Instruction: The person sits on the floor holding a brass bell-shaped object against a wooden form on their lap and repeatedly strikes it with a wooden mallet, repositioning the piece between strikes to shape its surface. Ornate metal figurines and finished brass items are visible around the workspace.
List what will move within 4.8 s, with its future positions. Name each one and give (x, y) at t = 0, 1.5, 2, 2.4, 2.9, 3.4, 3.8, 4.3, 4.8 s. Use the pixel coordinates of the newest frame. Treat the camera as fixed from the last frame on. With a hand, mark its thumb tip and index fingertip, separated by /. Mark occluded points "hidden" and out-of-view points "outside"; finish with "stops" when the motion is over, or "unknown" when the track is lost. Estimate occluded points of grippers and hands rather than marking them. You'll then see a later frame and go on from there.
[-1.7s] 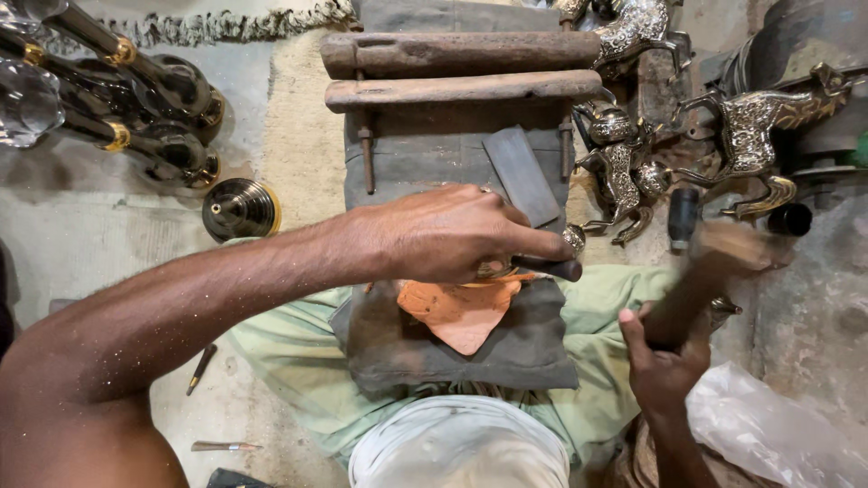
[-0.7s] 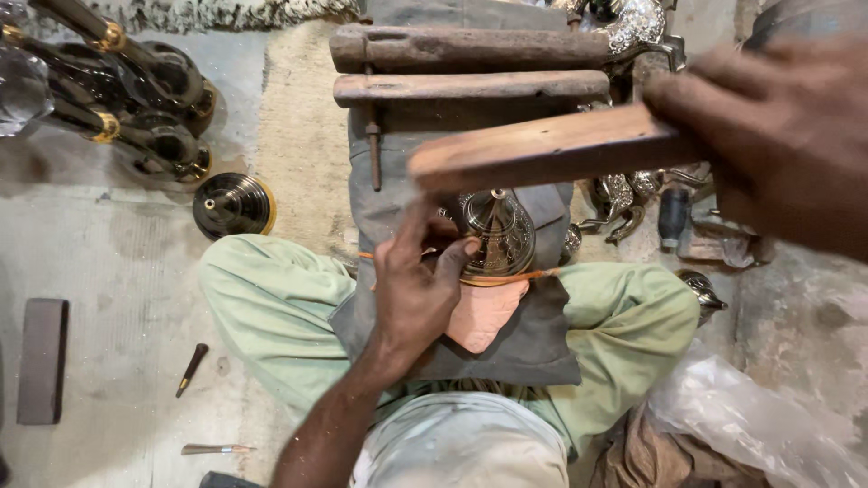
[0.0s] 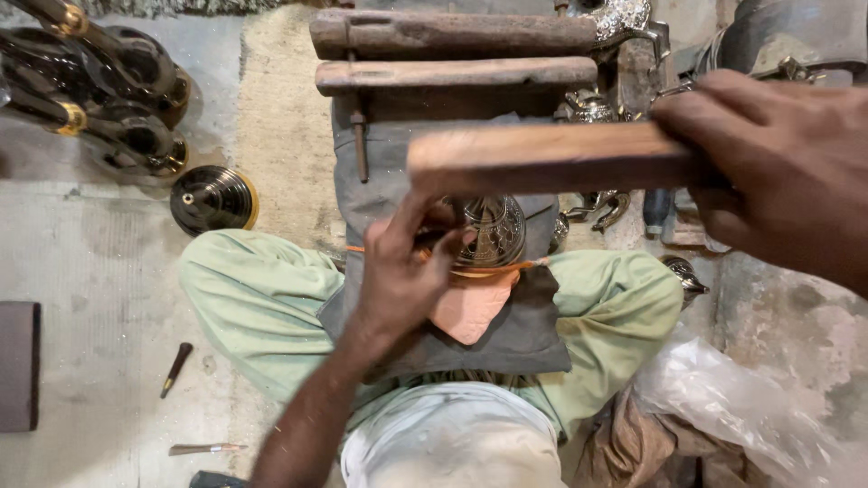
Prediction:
wooden mallet stick: (570, 157) (665, 277) (798, 265) (660, 154) (568, 74) (680, 165) (682, 253) (681, 328) (821, 313)
dark metal engraving chisel: (437, 224) (545, 245) (542, 250) (490, 206) (445, 211) (529, 216) (544, 239) (558, 282) (553, 264)
left hand: (462, 231)/(456, 184) (501, 261)/(560, 232) (504, 271)/(559, 243) (473, 240)/(499, 178) (468, 240)/(442, 184) (495, 239)/(538, 192) (512, 269)/(553, 220) (508, 288)/(558, 277) (517, 272)/(580, 253)
right hand: (693, 177)/(667, 113) (639, 312)/(685, 283) (705, 275)/(735, 250) (718, 196)/(713, 139) (731, 137)/(674, 72) (693, 246)/(746, 173) (707, 304)/(748, 257) (676, 318)/(713, 309) (699, 306)/(754, 284)

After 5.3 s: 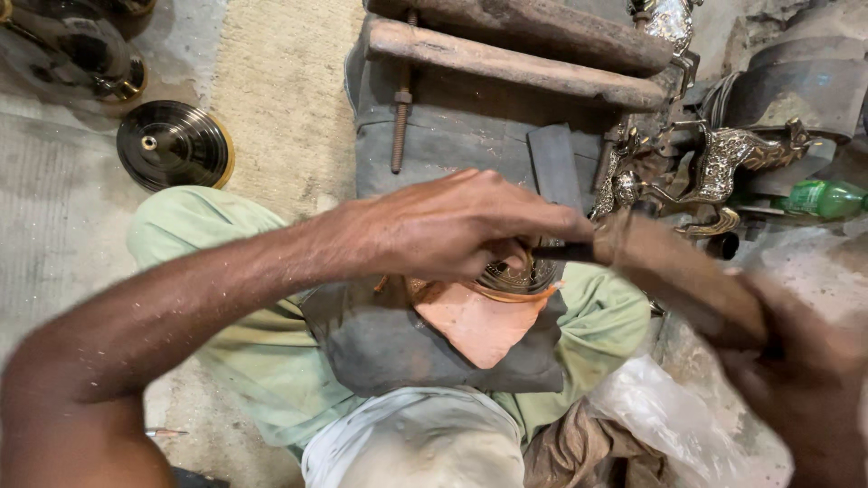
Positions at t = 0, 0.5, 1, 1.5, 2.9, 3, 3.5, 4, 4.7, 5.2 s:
wooden mallet stick: (681, 278) (651, 130) (653, 125) (721, 213) (845, 338) (735, 317) (739, 173) (702, 91) (788, 212) (782, 141)
dark metal engraving chisel: (563, 252) (504, 197) (517, 201) (558, 224) (584, 290) (587, 288) (553, 212) (524, 201) (563, 219) (552, 206)
left hand: (509, 254)/(599, 230) (496, 240)/(503, 163) (503, 241)/(528, 173) (518, 252)/(568, 205) (535, 276)/(623, 282) (535, 275)/(614, 277) (526, 250)/(571, 178) (512, 251)/(533, 173) (525, 253)/(585, 193) (514, 242)/(562, 178)
right hand: (706, 324)/(753, 286) (736, 215)/(731, 139) (752, 214)/(749, 130) (733, 273)/(763, 254) (753, 294)/(787, 293) (755, 293)/(799, 288) (773, 222)/(781, 176) (764, 172)/(777, 105) (744, 266)/(816, 218) (746, 235)/(757, 193)

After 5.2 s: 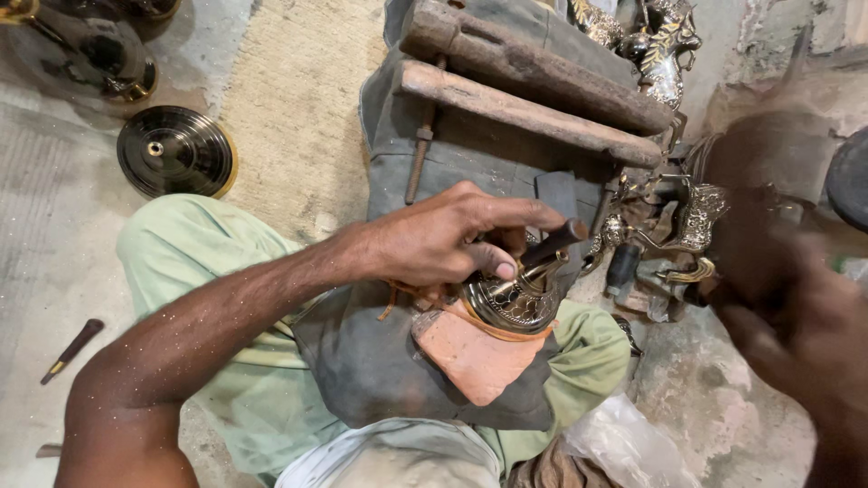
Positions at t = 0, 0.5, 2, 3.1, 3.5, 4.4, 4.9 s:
wooden mallet stick: (759, 203) (683, 203) (714, 282) (802, 331) (752, 329) (793, 298) (662, 314)
dark metal engraving chisel: (549, 245) (538, 229) (550, 269) (565, 291) (562, 289) (557, 282) (545, 275)
left hand: (511, 277)/(560, 219) (500, 269)/(538, 208) (512, 297)/(566, 256) (524, 306)/(591, 281) (518, 301)/(584, 281) (515, 295)/(578, 278) (499, 281)/(555, 274)
right hand: (723, 286)/(736, 249) (730, 274)/(734, 220) (681, 336)/(757, 309) (688, 368)/(746, 332) (690, 365)/(735, 334) (703, 350)/(752, 318) (681, 350)/(728, 324)

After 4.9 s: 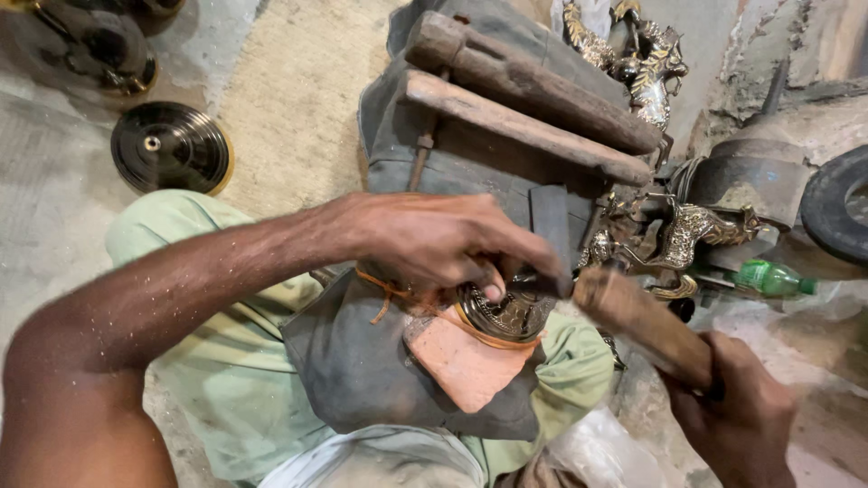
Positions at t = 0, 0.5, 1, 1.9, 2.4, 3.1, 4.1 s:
wooden mallet stick: (647, 328) (532, 321) (433, 394) (579, 260) (568, 243) (560, 267) (567, 279)
dark metal engraving chisel: (536, 286) (276, 149) (381, 154) (484, 252) stops
left hand: (490, 290)/(545, 285) (308, 188)/(284, 130) (390, 218)/(390, 138) (431, 264)/(509, 237) (417, 269)/(497, 236) (429, 272)/(506, 238) (429, 274)/(499, 239)
right hand: (664, 364)/(709, 340) (511, 360)/(526, 345) (478, 328)/(483, 312) (527, 313)/(555, 301) (569, 308)/(584, 268) (586, 318)/(595, 271) (574, 323)/(604, 267)

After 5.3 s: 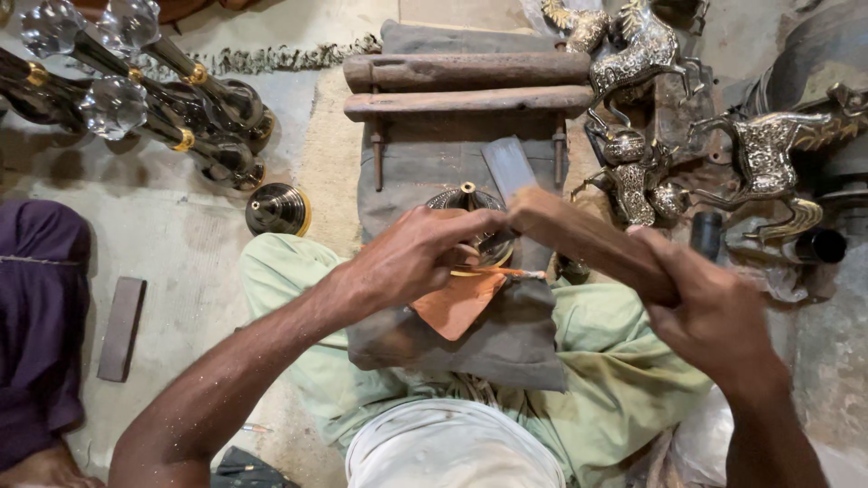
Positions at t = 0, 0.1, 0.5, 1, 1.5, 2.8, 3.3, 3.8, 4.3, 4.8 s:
wooden mallet stick: (594, 245) (651, 230) (650, 240) (596, 260) (656, 255) (613, 282) (639, 279) (654, 308) (632, 303) (722, 320)
dark metal engraving chisel: (491, 237) (498, 238) (501, 238) (499, 244) (499, 244) (495, 251) (495, 256) (499, 263) (499, 266) (503, 270)
left hand: (453, 265)/(507, 222) (453, 259)/(507, 222) (457, 257)/(513, 225) (455, 258)/(508, 226) (468, 261)/(508, 227) (459, 261)/(509, 237) (450, 264)/(516, 239) (455, 269)/(518, 250) stops
right hand: (631, 288)/(652, 228) (639, 288)/(662, 228) (642, 295)/(664, 232) (652, 314)/(652, 243) (647, 305)/(656, 242) (643, 323)/(664, 258) (649, 329)/(703, 275) (666, 345)/(700, 292) (679, 346)/(712, 292) (714, 347)/(738, 289)

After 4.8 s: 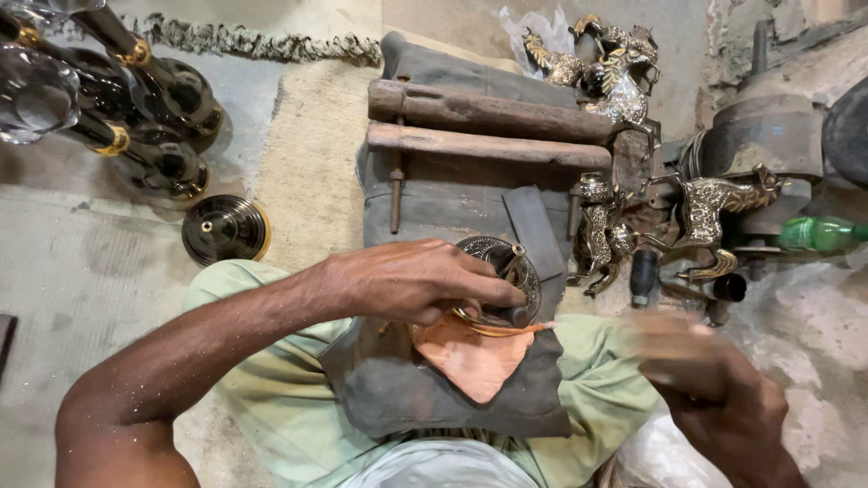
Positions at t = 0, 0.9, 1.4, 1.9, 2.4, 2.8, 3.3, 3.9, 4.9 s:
wooden mallet stick: (671, 352) (643, 333) (642, 335) (666, 357) (556, 274) (517, 250) (484, 244) (513, 244) (547, 244)
dark metal engraving chisel: (505, 313) (509, 310) (507, 300) (484, 291) (449, 187) (406, 169) (359, 158) (455, 249) (461, 253)
left hand: (445, 315)/(523, 301) (463, 321)/(528, 303) (466, 308)/(522, 290) (435, 307)/(499, 280) (457, 234)/(456, 212) (428, 214)/(395, 201) (397, 197)/(357, 172) (426, 267)/(473, 231) (413, 281)/(472, 238)
right hand: (660, 373)/(690, 329) (676, 379)/(713, 313) (677, 382)/(714, 319) (655, 387)/(676, 317) (529, 342)/(536, 308) (484, 301)/(483, 280) (464, 293)/(464, 263) (507, 312)/(523, 261) (572, 304)/(578, 255)

